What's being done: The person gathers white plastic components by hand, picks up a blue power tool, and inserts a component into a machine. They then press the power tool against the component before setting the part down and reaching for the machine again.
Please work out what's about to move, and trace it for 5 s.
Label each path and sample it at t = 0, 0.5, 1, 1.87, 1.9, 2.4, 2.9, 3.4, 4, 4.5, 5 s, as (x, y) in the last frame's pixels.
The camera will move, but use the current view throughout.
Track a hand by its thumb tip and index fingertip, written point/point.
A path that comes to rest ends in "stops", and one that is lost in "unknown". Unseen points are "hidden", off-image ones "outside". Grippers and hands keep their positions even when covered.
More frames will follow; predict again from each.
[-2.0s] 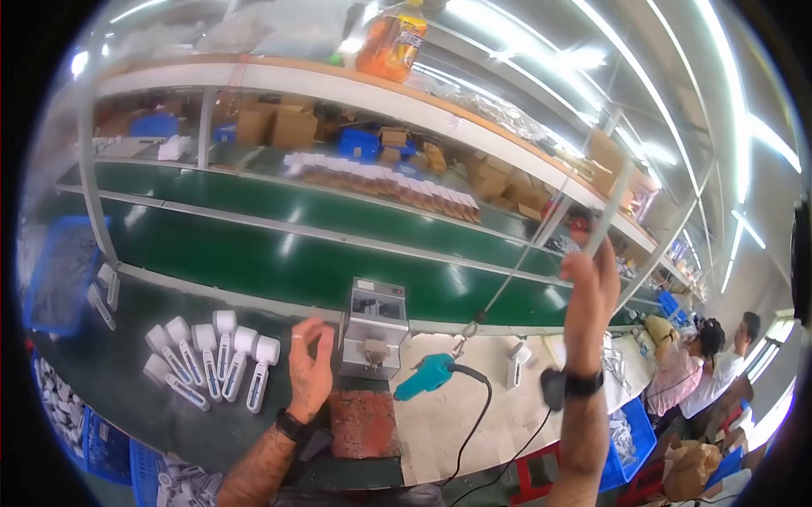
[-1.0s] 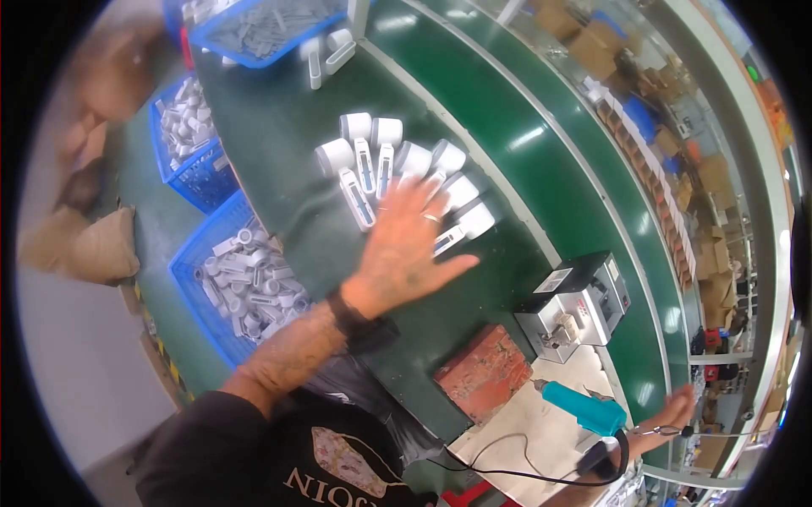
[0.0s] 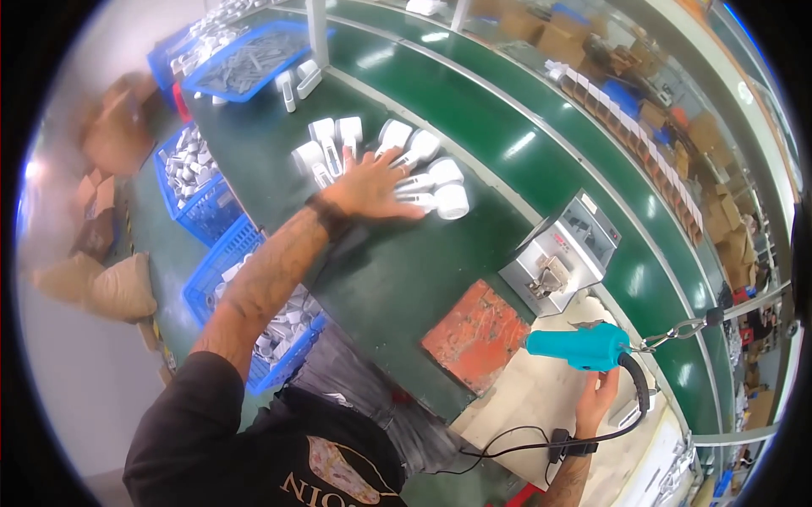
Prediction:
teal electric screwdriver: (577, 346) (577, 346) (577, 346) (577, 346) (577, 346) (577, 346) (577, 346) (577, 346) (577, 346) (577, 346) (626, 431)
bunch of five white plastic components: (410, 172) (410, 189) (402, 219) (394, 220) (397, 219) (335, 310) hidden hidden hidden hidden hidden
left hand: (418, 218)/(403, 172) (408, 240)/(401, 193) (394, 273)/(394, 234) (381, 267)/(382, 226) (382, 267)/(383, 227) (320, 365)/(325, 324) (264, 239)/(246, 202) (347, 187)/(346, 176) (254, 262)/(250, 248) (469, 320)/(484, 311) (620, 374)/(615, 367)
right hand: (595, 368)/(600, 358) (605, 368)/(600, 363) (606, 369)/(597, 366) (610, 370)/(602, 365) (610, 371)/(602, 365) (611, 375)/(604, 371) (609, 371)/(602, 364) (610, 367)/(604, 363) (668, 425)/(656, 418) (549, 338)/(601, 337) (594, 410)/(608, 400)

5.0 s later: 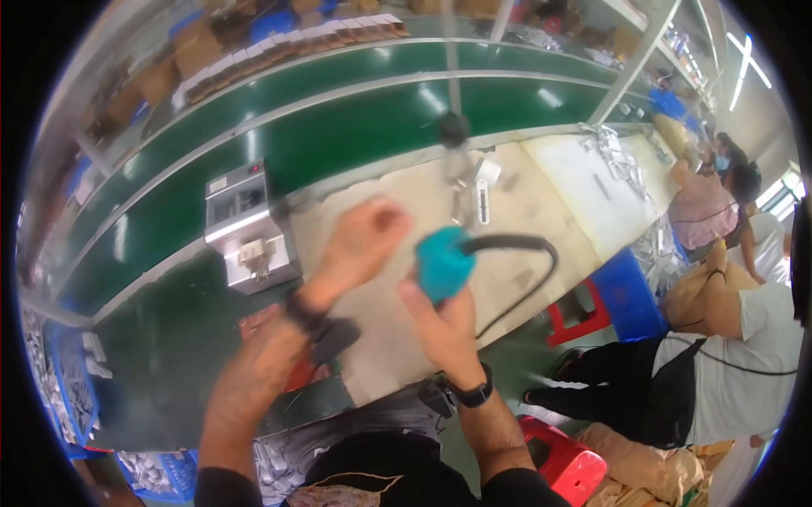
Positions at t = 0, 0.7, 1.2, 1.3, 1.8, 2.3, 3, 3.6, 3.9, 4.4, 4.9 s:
teal electric screwdriver: (444, 264) (458, 284) (411, 284) (419, 301) (263, 246) (242, 213) (278, 267) (277, 265) (258, 231) (240, 218) (290, 287)
white plastic component with round head: (485, 189) (461, 217) (313, 329) (325, 331) (303, 332) (291, 331) (298, 328) (296, 329) (297, 324) (288, 331) (293, 323)
left hand: (400, 221)/(395, 218) (449, 229)/(441, 224) (301, 343)/(299, 325) (310, 343)/(307, 326) (308, 344)/(298, 315) (312, 341)/(301, 309) (313, 342)/(299, 311) (311, 340)/(297, 311) (310, 341)/(296, 310) (305, 341)/(295, 311) (298, 333)/(295, 311)
right hand: (393, 290)/(404, 260) (427, 302)/(446, 264) (371, 311)/(369, 311) (401, 303)/(386, 299) (244, 241)/(249, 225) (223, 221)/(232, 227) (254, 277)/(272, 263) (256, 273)/(276, 277) (233, 232)/(247, 227) (220, 227)/(232, 235) (259, 301)/(280, 280)

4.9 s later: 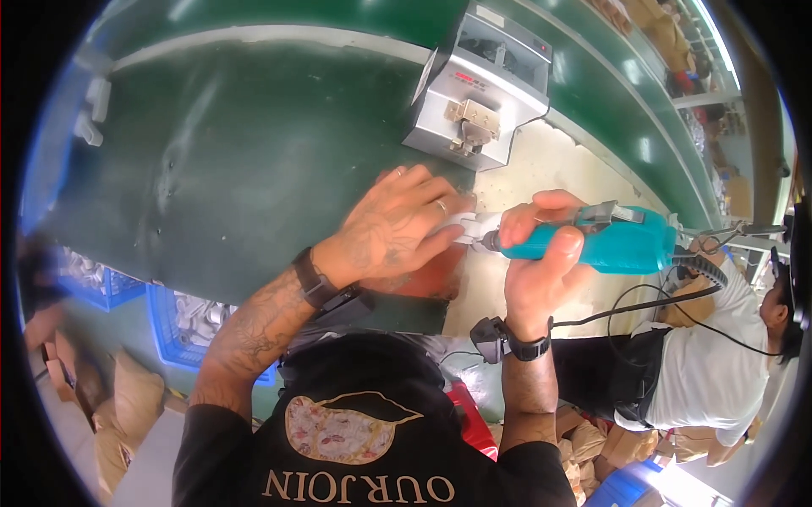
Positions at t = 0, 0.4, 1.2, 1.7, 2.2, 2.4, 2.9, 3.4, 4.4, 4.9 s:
teal electric screwdriver: (593, 242) (580, 248) (657, 246) (587, 207) (568, 208) (557, 217) (560, 248) stops
white plastic component with round head: (472, 227) (470, 232) (456, 279) hidden hidden hidden hidden hidden hidden hidden
left hand: (453, 233)/(467, 208) (450, 237)/(465, 212) (422, 291)/(442, 267) (220, 359)/(221, 339) (222, 341)/(225, 313) (228, 131)/(243, 139) (382, 103)/(384, 113) (392, 123)/(389, 127) stops
right hand: (577, 238)/(538, 197) (559, 244)/(528, 214) (632, 214)/(621, 198) (535, 186)/(559, 167) (514, 199)/(541, 174) (507, 215)/(528, 175) (560, 173)/(532, 162) (498, 156)/(494, 157) stops

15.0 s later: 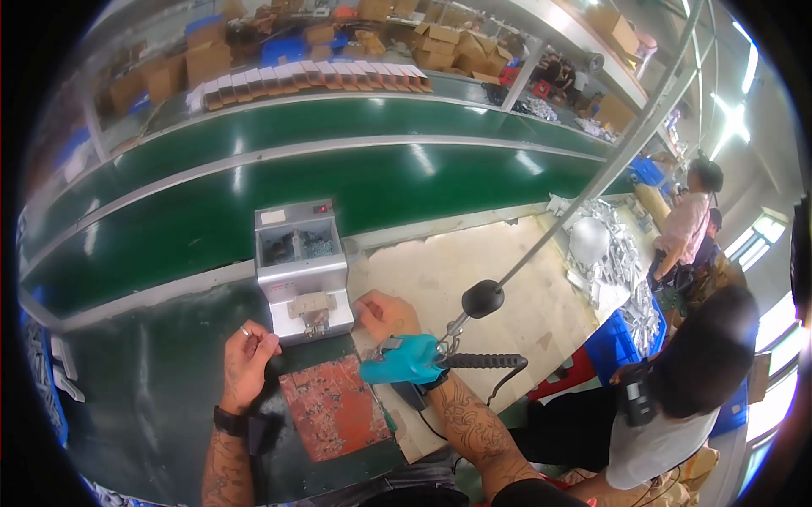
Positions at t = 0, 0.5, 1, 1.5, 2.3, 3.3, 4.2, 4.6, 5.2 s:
left hand: (272, 336)/(270, 344) (271, 336)/(270, 344) (272, 336)/(270, 345) (271, 336)/(264, 349) (258, 327)/(258, 347) stops

